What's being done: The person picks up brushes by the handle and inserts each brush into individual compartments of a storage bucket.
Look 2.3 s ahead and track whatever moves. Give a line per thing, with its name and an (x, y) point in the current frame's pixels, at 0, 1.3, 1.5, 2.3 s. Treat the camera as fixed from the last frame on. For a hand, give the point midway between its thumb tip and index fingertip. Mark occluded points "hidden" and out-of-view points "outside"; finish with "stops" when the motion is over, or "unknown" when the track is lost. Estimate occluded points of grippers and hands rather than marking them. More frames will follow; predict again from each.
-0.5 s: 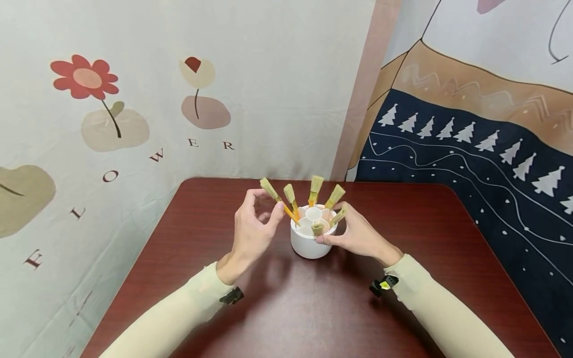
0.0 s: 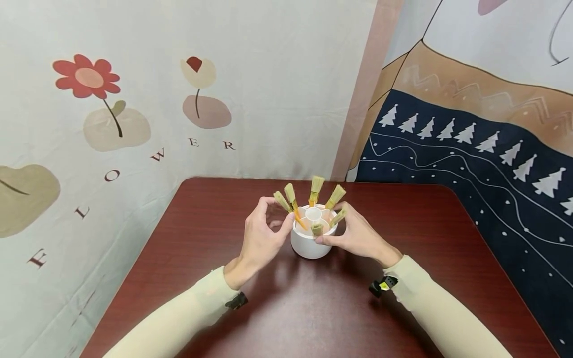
small paintbrush with orange handle: (289, 210) (292, 220) (293, 220) (297, 223)
left hand: (281, 212) (284, 223) stops

